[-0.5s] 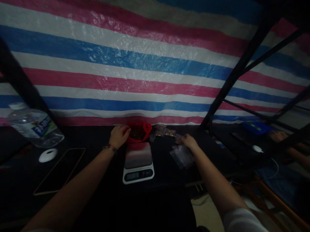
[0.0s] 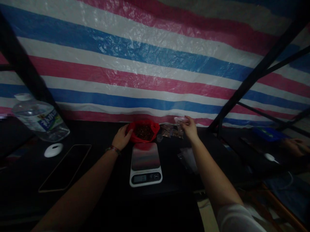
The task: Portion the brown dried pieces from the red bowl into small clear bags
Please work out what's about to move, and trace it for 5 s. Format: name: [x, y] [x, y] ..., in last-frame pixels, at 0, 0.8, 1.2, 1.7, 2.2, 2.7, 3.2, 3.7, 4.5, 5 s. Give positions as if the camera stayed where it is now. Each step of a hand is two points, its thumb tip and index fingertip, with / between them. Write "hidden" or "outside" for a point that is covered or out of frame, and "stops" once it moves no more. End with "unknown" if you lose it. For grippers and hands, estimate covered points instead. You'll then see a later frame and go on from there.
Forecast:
small clear zip bag for brown pieces: [179, 123] [142, 135] [143, 130] [140, 136] [141, 137] [142, 138] [143, 140] [142, 138] [141, 138] [138, 132]
left hand: [132, 130]/[131, 125] [136, 135]/[138, 133] [138, 134]/[138, 134] [142, 138]/[143, 140] [142, 139]/[142, 143] [142, 138]/[141, 141] [141, 142]/[142, 145] [143, 139]/[143, 142] [137, 137]/[138, 141] [132, 135]/[134, 136]
right hand: [178, 123]/[182, 116] [147, 137]/[145, 131] [144, 140]/[140, 134] [142, 141]/[138, 136] [144, 139]/[140, 138] [144, 139]/[141, 140] [145, 140]/[143, 141] [144, 139]/[142, 140] [145, 140]/[145, 142] [149, 135]/[149, 127]

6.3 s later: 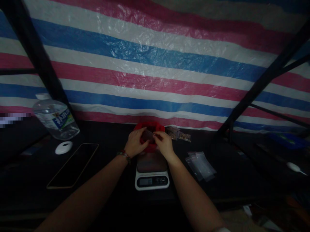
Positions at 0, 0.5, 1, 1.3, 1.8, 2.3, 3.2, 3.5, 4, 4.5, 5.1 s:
left hand: [148, 141]/[147, 128] [145, 139]/[146, 130] [144, 138]/[146, 130] [144, 137]/[146, 131] [144, 137]/[146, 138] [144, 135]/[145, 136] [144, 135]/[144, 135] [144, 136]/[145, 136] [144, 135]/[144, 135] [145, 137]/[146, 137] [146, 137]/[146, 137]
right hand: [154, 136]/[153, 133] [158, 134]/[155, 134] [159, 133]/[157, 132] [159, 132]/[157, 132] [158, 133]/[158, 129] [159, 133]/[159, 128] [156, 136]/[154, 136] [157, 136]/[155, 136] [157, 136]/[154, 136] [155, 137]/[153, 137] [155, 135]/[156, 132]

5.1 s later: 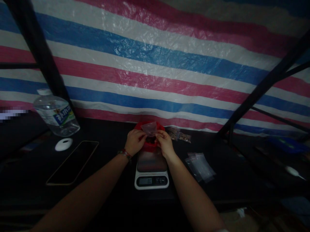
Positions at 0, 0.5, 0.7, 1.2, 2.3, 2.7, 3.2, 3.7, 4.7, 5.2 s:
small clear zip bag for brown pieces: [150, 129] [150, 128] [150, 127] [152, 128] [202, 162] hidden hidden hidden hidden hidden
stack of empty clear zip bags: [201, 167] [201, 167] [201, 167] [201, 167] [201, 167] [197, 166] [193, 166] [196, 170] [205, 167] [207, 169]
left hand: [146, 136]/[147, 136] [147, 136]/[148, 137] [146, 136]/[147, 137] [145, 137]/[146, 136] [153, 137]/[157, 135] [201, 156]/[193, 151] [195, 159]/[188, 157] [192, 167]/[192, 164] [202, 173]/[193, 150] [205, 176]/[197, 155]
right hand: [156, 134]/[157, 132] [156, 135]/[156, 132] [156, 135]/[156, 131] [155, 136]/[155, 131] [209, 156]/[208, 151] [201, 165]/[200, 155] [192, 172]/[201, 153] [198, 172]/[203, 155] [210, 175]/[208, 166] [210, 177]/[208, 168]

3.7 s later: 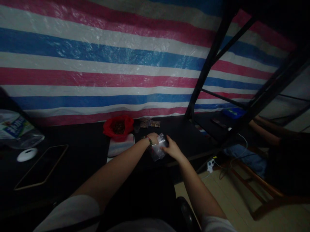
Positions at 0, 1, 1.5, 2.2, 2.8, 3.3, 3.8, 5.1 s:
stack of empty clear zip bags: [159, 147] [164, 142] [165, 143] [167, 143] [167, 147] [166, 150] [165, 149] [141, 157]
left hand: [157, 146]/[158, 144] [164, 148]/[158, 132] [165, 149]/[161, 135] [162, 142]/[163, 137] [160, 148]/[163, 143] [165, 151]/[168, 140] [162, 150]/[163, 142] [157, 156]/[155, 156]
right hand: [161, 148]/[165, 135] [168, 147]/[168, 141] [168, 149]/[168, 143] [171, 146]/[170, 145] [169, 152]/[167, 146] [171, 152]/[167, 150] [168, 153]/[167, 150] [154, 152]/[159, 157]

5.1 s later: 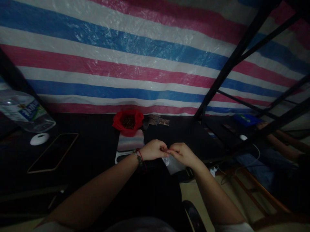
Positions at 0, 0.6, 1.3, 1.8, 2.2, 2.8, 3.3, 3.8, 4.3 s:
stack of empty clear zip bags: [173, 162] [146, 141] [170, 138] [159, 134] stops
small clear zip bag for brown pieces: [155, 119] [155, 119] [155, 119] [155, 119] [152, 116] [149, 112] [150, 112] [119, 117] [125, 119]
left hand: [170, 156]/[167, 156] [157, 142]/[155, 144] [128, 120]/[129, 120] [119, 122]/[119, 121] [120, 123]/[121, 123] [122, 124]/[124, 124] [122, 124]/[125, 124] [118, 120]/[120, 119] [121, 120]/[122, 119]
right hand: [168, 152]/[171, 157] [162, 139]/[168, 147] [180, 137]/[182, 142] [167, 134]/[165, 133] [144, 121]/[143, 121] [149, 111]/[148, 108] [152, 112]/[151, 111] [127, 123]/[120, 123] [129, 126]/[124, 121]

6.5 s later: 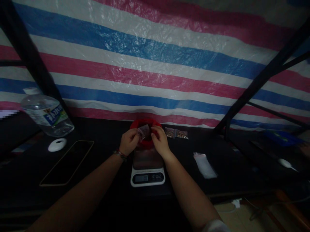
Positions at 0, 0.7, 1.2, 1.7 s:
left hand: [138, 136]/[141, 138] [139, 128]/[139, 125] [148, 140]/[145, 124] [144, 137]/[146, 132]

